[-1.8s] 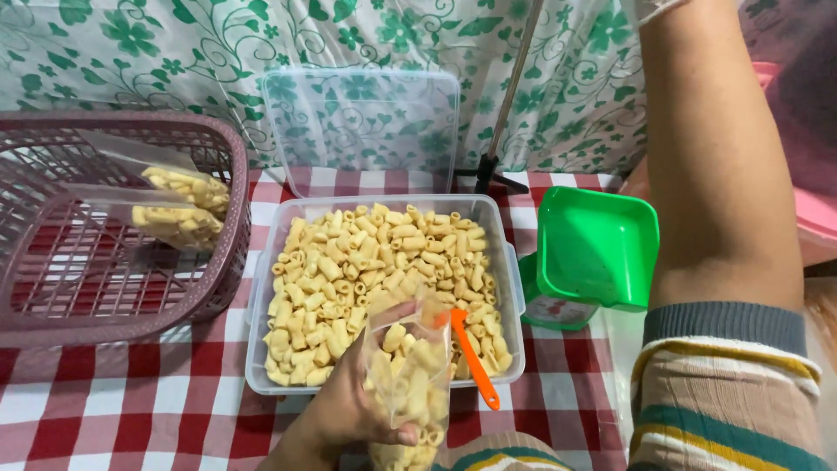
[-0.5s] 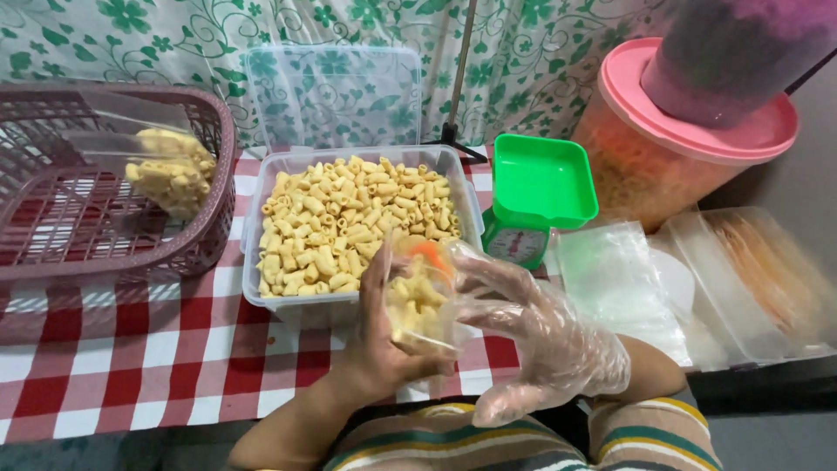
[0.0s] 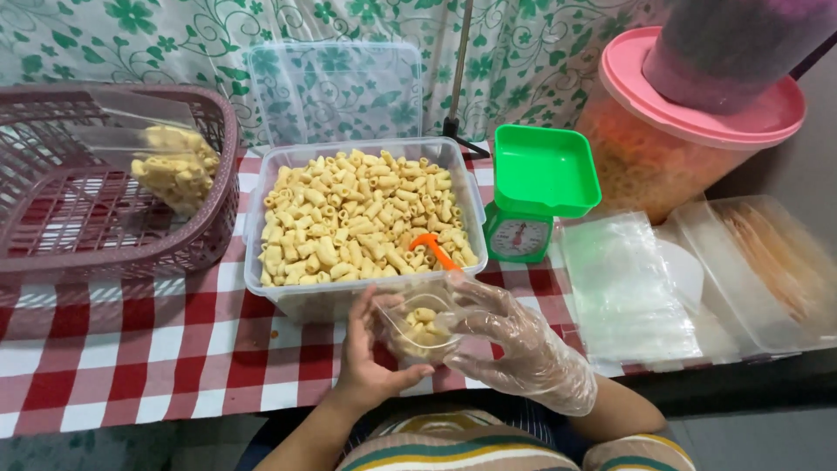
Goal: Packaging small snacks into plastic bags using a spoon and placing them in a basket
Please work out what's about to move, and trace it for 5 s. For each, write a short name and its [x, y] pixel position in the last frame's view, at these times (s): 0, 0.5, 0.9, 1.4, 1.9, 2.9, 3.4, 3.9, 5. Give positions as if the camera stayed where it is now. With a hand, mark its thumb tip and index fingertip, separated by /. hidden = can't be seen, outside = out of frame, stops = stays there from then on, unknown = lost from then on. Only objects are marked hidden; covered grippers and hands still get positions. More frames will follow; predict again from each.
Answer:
clear plastic bag of yellow tube snacks: [421, 327] [429, 340] [434, 347] [468, 370] [647, 154] [562, 166] [562, 166] [562, 166] [565, 263]
left hand: [428, 372]/[373, 287] [426, 343]/[417, 324] [433, 340]/[428, 330] [429, 352]/[430, 313] [397, 337]/[412, 324] [414, 340]/[421, 335] [415, 342]/[422, 338] [416, 344]/[421, 342] [425, 351]/[425, 352]
right hand: [448, 360]/[445, 323] [448, 331]/[451, 328] [453, 337]/[454, 319] [501, 341]/[500, 321] [773, 157]/[798, 130] [549, 282]/[567, 266] [542, 279]/[553, 269] [549, 276]/[563, 266] [667, 225]/[660, 221]

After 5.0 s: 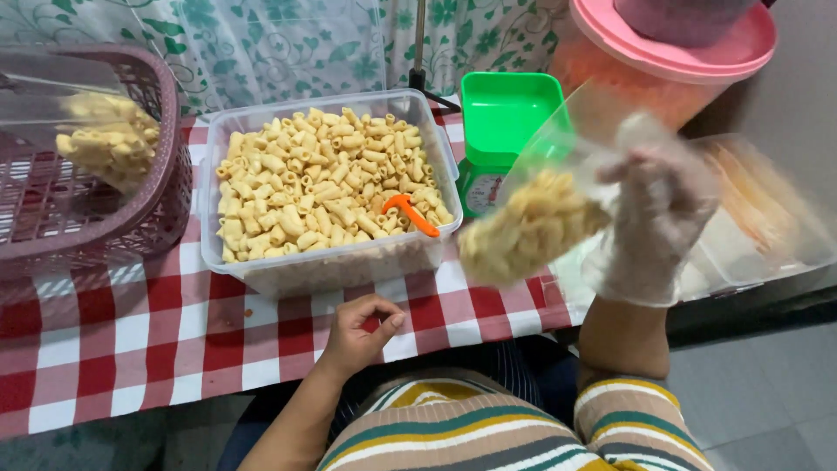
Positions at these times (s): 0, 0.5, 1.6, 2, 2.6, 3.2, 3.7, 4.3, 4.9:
clear plastic bag of yellow tube snacks: [539, 217] [429, 316] stops
left hand: [404, 319]/[403, 319] [417, 321]/[412, 303] [430, 306]/[425, 304] [403, 292]/[421, 299] [414, 297]/[413, 292] [422, 302]/[417, 299] [423, 299]/[417, 299] [413, 303]/[414, 293] [409, 297]/[406, 300]
right hand: [640, 168]/[632, 165] [447, 308]/[443, 292] [427, 299]/[441, 293] [441, 278]/[445, 296] [440, 290]/[442, 285] [431, 303]/[436, 293] [433, 305]/[440, 297] [464, 294]/[463, 277] [461, 294]/[466, 289]

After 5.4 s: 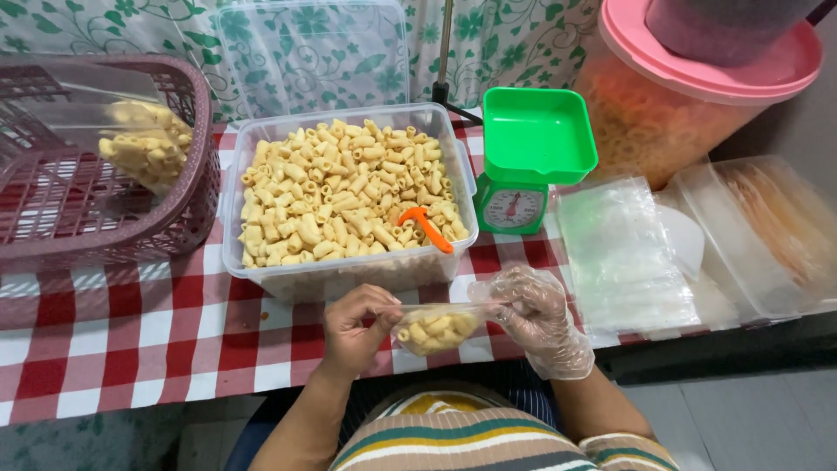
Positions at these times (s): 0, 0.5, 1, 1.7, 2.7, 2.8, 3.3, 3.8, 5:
left hand: [402, 311]/[397, 316] [416, 333]/[403, 314] [438, 324]/[435, 321] [441, 325]/[437, 325] [440, 326]/[438, 323] [440, 327]/[438, 324] [440, 325]/[438, 322] [438, 326]/[437, 323] [415, 322]/[412, 321]
right hand: [485, 306]/[491, 307] [477, 310]/[485, 307] [449, 322]/[459, 321] [444, 325]/[457, 322] [444, 321]/[460, 323] [444, 320]/[459, 322] [443, 322]/[459, 322] [444, 323]/[457, 323] [454, 318]/[462, 318]

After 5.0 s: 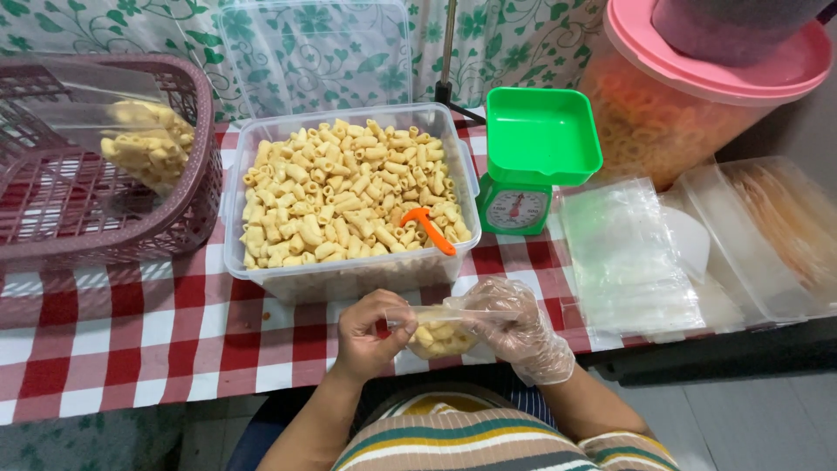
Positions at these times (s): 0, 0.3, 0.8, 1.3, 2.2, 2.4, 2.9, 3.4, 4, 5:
left hand: [417, 324]/[414, 322] [407, 324]/[403, 324] [400, 321]/[396, 322] [400, 321]/[392, 323] [392, 319]/[386, 323] stops
right hand: [456, 320]/[464, 320] [465, 319]/[464, 319] [479, 319]/[470, 315] [490, 316]/[477, 308] [493, 312]/[484, 314] [493, 309]/[490, 316] stops

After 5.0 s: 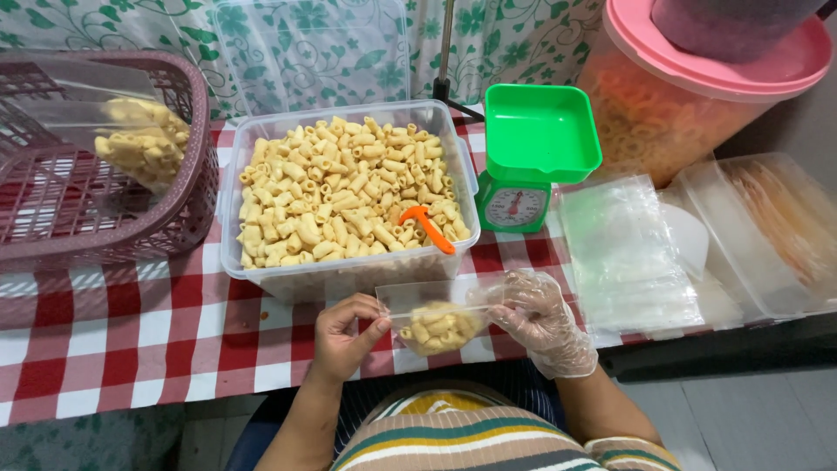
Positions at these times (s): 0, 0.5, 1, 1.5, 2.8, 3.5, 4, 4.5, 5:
left hand: [390, 320]/[381, 327] [390, 320]/[381, 327] [390, 320]/[382, 327] [389, 320]/[381, 328] [388, 319]/[382, 327] [389, 320]/[382, 327] [389, 319]/[381, 326] [411, 330]/[408, 304] [417, 320]/[420, 311]
right hand: [488, 306]/[494, 316] [485, 305]/[491, 317] [482, 307]/[487, 317] [484, 307]/[486, 317] [485, 307]/[489, 316] [487, 307]/[491, 316] [488, 311]/[494, 315] [470, 321]/[479, 308] [458, 312]/[453, 277]

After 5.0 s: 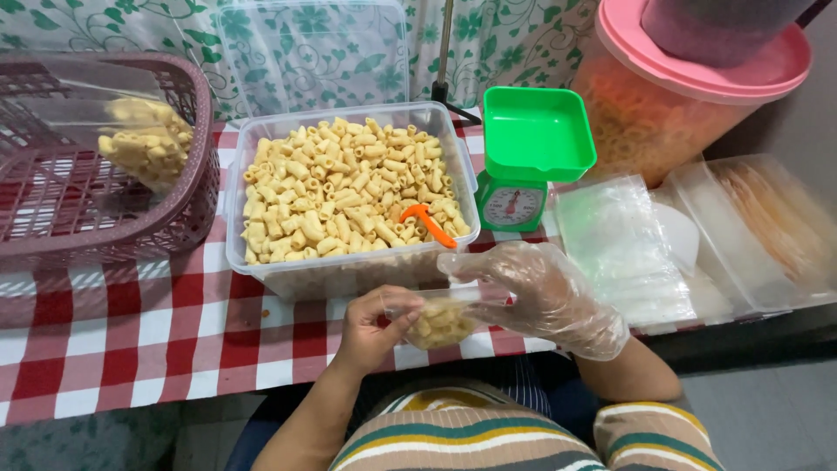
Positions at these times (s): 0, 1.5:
clear plastic bag of yellow tube snacks: [441, 321] [391, 329]
left hand: [420, 313]/[423, 305] [352, 322]/[349, 326]
right hand: [462, 303]/[458, 267] [453, 314]/[430, 295]

